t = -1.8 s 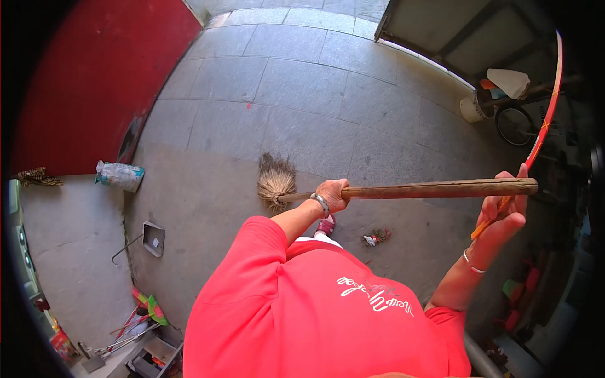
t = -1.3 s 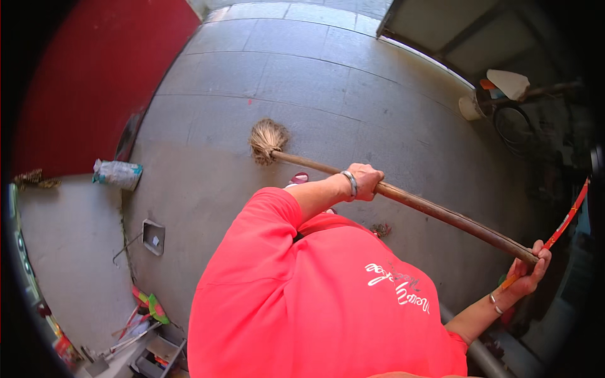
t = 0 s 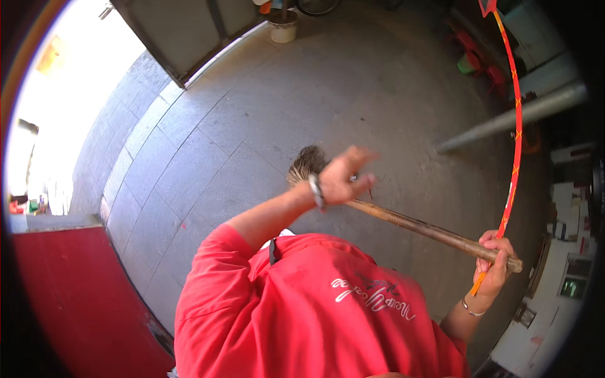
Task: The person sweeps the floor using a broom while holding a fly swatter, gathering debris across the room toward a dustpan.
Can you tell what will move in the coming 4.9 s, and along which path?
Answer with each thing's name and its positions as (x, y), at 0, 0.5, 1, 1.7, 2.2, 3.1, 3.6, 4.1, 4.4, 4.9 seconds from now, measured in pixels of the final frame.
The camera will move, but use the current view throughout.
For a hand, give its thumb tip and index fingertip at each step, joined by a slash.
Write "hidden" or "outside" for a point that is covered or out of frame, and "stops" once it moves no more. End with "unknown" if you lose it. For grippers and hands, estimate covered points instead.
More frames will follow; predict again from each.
straw broom with wooden handle: (388, 215) (395, 212) (393, 210) (395, 209) (384, 208) (372, 207) (316, 200) (253, 218) (281, 191) (347, 158)
red long-handled fly swatter: (519, 128) (517, 177) (518, 177) (516, 176) (520, 162) (509, 119) (538, 114) (275, 34) (355, 25) (489, 94)
left hand: (368, 179)/(373, 155) (117, 176)/outside (240, 57)/outside (334, 67)/outside (359, 45)/outside (382, 212)/(387, 198) (362, 200)/(359, 196) (281, 211)/(281, 206) (304, 195)/(304, 192) (347, 173)/(349, 171)
right hand: (505, 249)/(489, 246) (499, 247)/(488, 246) (501, 246)/(490, 245) (499, 243)/(488, 242) (496, 253)/(487, 253) (502, 236)/(486, 236) (545, 189)/(530, 183) (393, 154)/(385, 155) (419, 163)/(411, 163) (478, 198)/(465, 195)

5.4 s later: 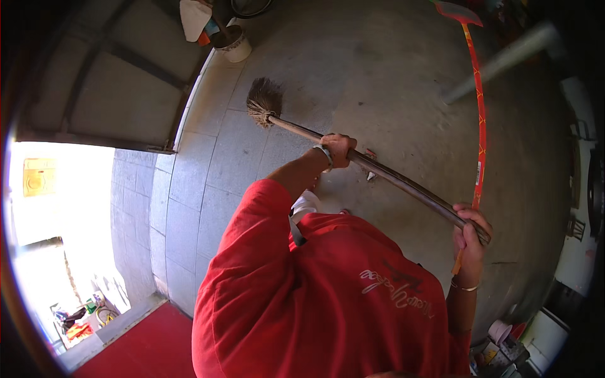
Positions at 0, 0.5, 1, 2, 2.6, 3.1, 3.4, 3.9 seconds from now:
straw broom with wooden handle: (357, 158) (357, 131) (382, 228) (390, 210) (363, 140) (216, 82) (222, 79) (224, 70)
red long-handled fly swatter: (482, 123) (481, 123) (522, 284) (524, 316) (500, 230) (421, 68) (390, 9) (373, 16)
left hand: (347, 156)/(350, 150) (350, 145)/(354, 141) (376, 232)/(379, 232) (386, 233)/(387, 234) (349, 140)/(352, 136) (234, 86)/(230, 91) (233, 81)/(229, 88) (238, 74)/(233, 80)
right hand: (468, 223)/(464, 213) (458, 203)/(450, 197) (419, 369)/(418, 352) (406, 376)/(409, 361) (433, 297)/(457, 288) (396, 198)/(394, 191) (384, 146)/(377, 147) (400, 107)/(398, 109)

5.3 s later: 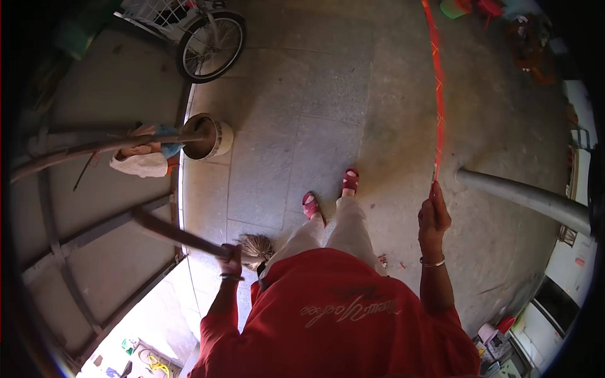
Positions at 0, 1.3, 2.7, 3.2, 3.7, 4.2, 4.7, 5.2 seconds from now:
straw broom with wooden handle: (210, 248) (178, 185) (238, 92) (289, 51) outside outside outside outside
red long-handled fly swatter: (440, 85) (509, 92) (529, 48) (538, 46) (543, 72) (555, 97) (576, 130) (576, 115)
left hand: (241, 245)/(238, 249) (221, 162)/(218, 169) (281, 86)/(277, 89) (321, 69)/(315, 70) (359, 17)/(353, 18) outside outside outside
right hand: (429, 202)/(435, 183) (467, 207)/(478, 191) (511, 140)/(518, 128) (524, 102)/(529, 93) (528, 108)/(533, 104) (541, 124)/(545, 121) (550, 136)/(555, 140) (550, 107)/(556, 112)

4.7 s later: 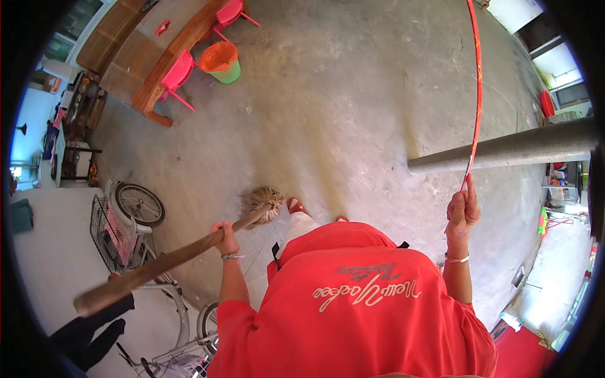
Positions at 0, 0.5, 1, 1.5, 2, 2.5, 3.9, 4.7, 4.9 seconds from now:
straw broom with wooden handle: (203, 244) (192, 192) (178, 161) (210, 166) (240, 148) (229, 127) (182, 159) (201, 190) (196, 178)
red long-handled fly swatter: (479, 80) (465, 63) (368, 10) (441, 35) outside outside outside (126, 23) (126, 28)
left hand: (228, 220)/(226, 224) (224, 186)/(221, 189) (238, 150)/(235, 152) (244, 174)/(238, 176) (257, 152)/(254, 156) (241, 131)/(240, 139) (200, 136)/(200, 142) (212, 161)/(213, 165) (204, 151)/(207, 156)
right hand: (459, 194)/(468, 175) (436, 182)/(448, 161) (402, 131)/(407, 111) (434, 116)/(440, 101) (407, 65)/(410, 52) outside (192, 0)/outside (151, 26)/(145, 23) (147, 29)/(141, 26)

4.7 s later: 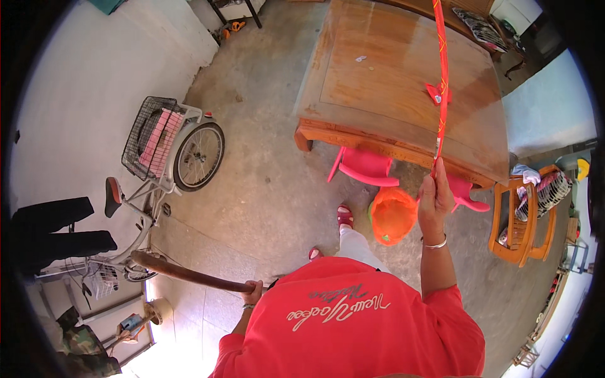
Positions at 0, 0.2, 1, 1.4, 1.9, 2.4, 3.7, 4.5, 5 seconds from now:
straw broom with wooden handle: (232, 286) (236, 288) (245, 305) (248, 302) (252, 300) (258, 295) (324, 111) (304, 127) (284, 235)
red long-handled fly swatter: (444, 71) (434, 64) (418, 39) (413, 39) (366, 57) (365, 82) stops
left hand: (262, 281)/(258, 284) (266, 278)/(262, 284) (273, 289)/(270, 293) (274, 285)/(271, 290) (277, 285)/(274, 288) (280, 278)/(277, 283) (336, 130)/(332, 122) (326, 133)/(321, 137) (299, 230)/(297, 228)
right hand: (430, 179)/(439, 159) (427, 155)/(435, 135) (416, 111)/(421, 94) (413, 106)/(417, 88) (389, 100)/(387, 91) (390, 117)/(384, 113) (526, 59)/(507, 35) (371, 19)/(365, 23) (312, 125)/(300, 135)

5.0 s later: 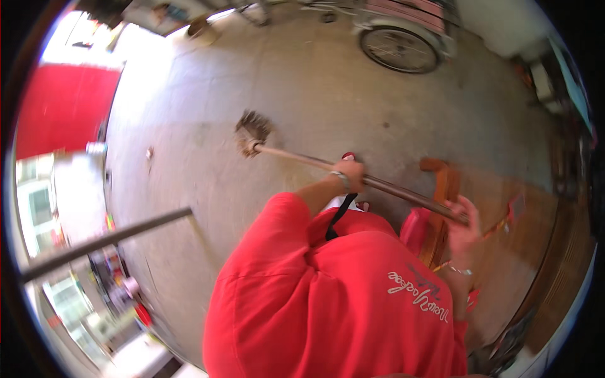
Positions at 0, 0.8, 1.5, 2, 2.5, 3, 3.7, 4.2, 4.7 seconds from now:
straw broom with wooden handle: (354, 176) (312, 179) (246, 146) (213, 145) (145, 156) (120, 159) (102, 157) (100, 172) (100, 170)
left hand: (358, 183)/(358, 179) (332, 193)/(336, 190) (276, 146)/(277, 143) (232, 143)/(235, 140) (160, 146)/(159, 144) (145, 143)/(144, 146) (122, 143)/(120, 147) (119, 160)/(118, 163) (118, 162)/(117, 165)
right hand: (473, 212)/(463, 198) (451, 212)/(446, 209) (311, 140)/(323, 134) (251, 116)/(258, 114) (143, 123)/(145, 120) (74, 126)/(77, 126) (75, 142)/(78, 139) (70, 160)/(73, 158) (76, 154)/(78, 154)

